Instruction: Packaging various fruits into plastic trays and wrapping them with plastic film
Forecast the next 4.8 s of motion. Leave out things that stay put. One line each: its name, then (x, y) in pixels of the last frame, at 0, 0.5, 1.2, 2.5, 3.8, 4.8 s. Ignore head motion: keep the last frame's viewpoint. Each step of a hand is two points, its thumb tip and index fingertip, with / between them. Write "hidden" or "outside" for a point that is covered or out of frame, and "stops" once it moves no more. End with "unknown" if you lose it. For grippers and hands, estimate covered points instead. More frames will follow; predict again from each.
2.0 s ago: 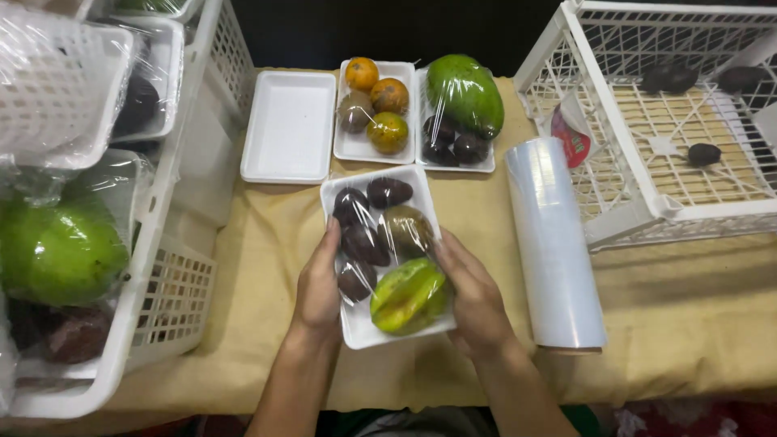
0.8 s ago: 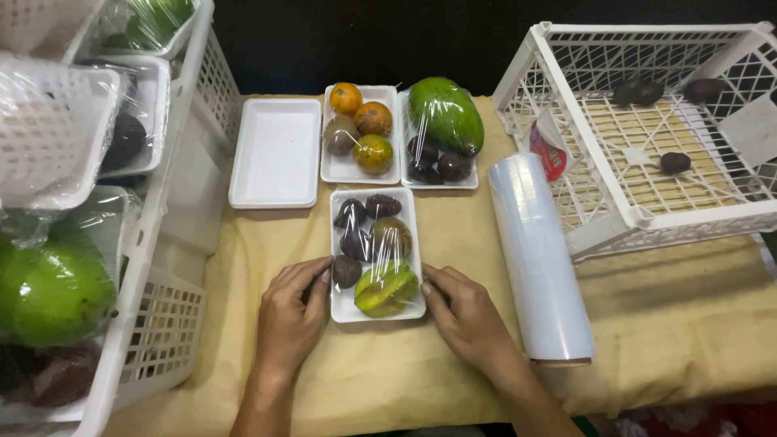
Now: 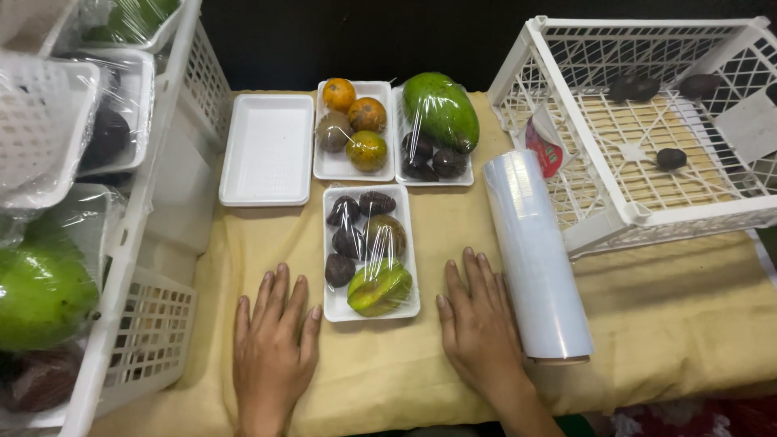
left hand: (317, 312)/(304, 278) (317, 314)/(304, 282) (317, 316)/(303, 284) (316, 316)/(302, 283) (317, 316)/(302, 284) (321, 281)/(308, 254)
right hand: (442, 300)/(449, 263) (443, 303)/(446, 269) (441, 305)/(445, 270) (441, 305)/(446, 270) (441, 305)/(445, 270) (429, 284)/(430, 251)

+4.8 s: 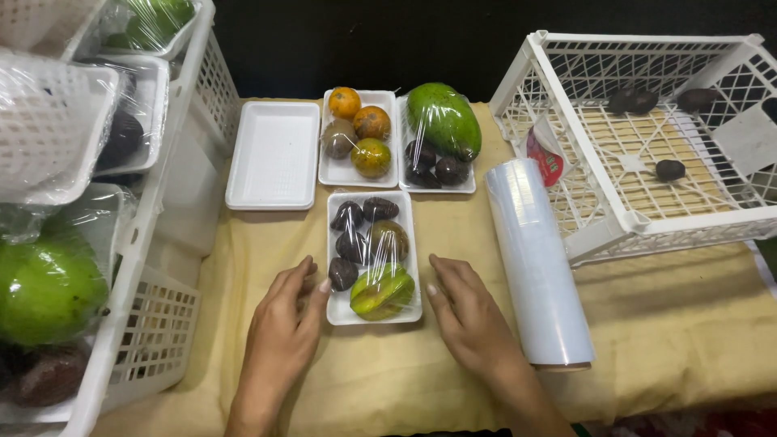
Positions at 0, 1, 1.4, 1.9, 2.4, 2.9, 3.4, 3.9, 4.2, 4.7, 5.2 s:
film-wrapped white tray with starfruit and dark fruits: (373, 257) (382, 286) (402, 309) (395, 305) (384, 276) (421, 270) (417, 280) (420, 279) (403, 273) (390, 286) (398, 293)
left hand: (324, 285)/(311, 258) (348, 279)/(336, 254) (367, 294)/(367, 253) (368, 291)/(367, 256) (353, 284)/(334, 247) (319, 245)/(322, 220) (331, 237)/(333, 242) (337, 248)/(345, 239) (323, 258)/(361, 232) (325, 254)/(369, 237) (339, 251)/(378, 245)
right hand: (431, 289)/(431, 257) (450, 248)/(435, 230) (453, 246)/(447, 245) (435, 284)/(419, 262) (468, 298)/(431, 270) (511, 281)/(469, 265) (509, 279)/(461, 265) (510, 277)/(464, 268) (488, 281)/(457, 275) (480, 276)/(447, 243) (454, 270)/(427, 237)

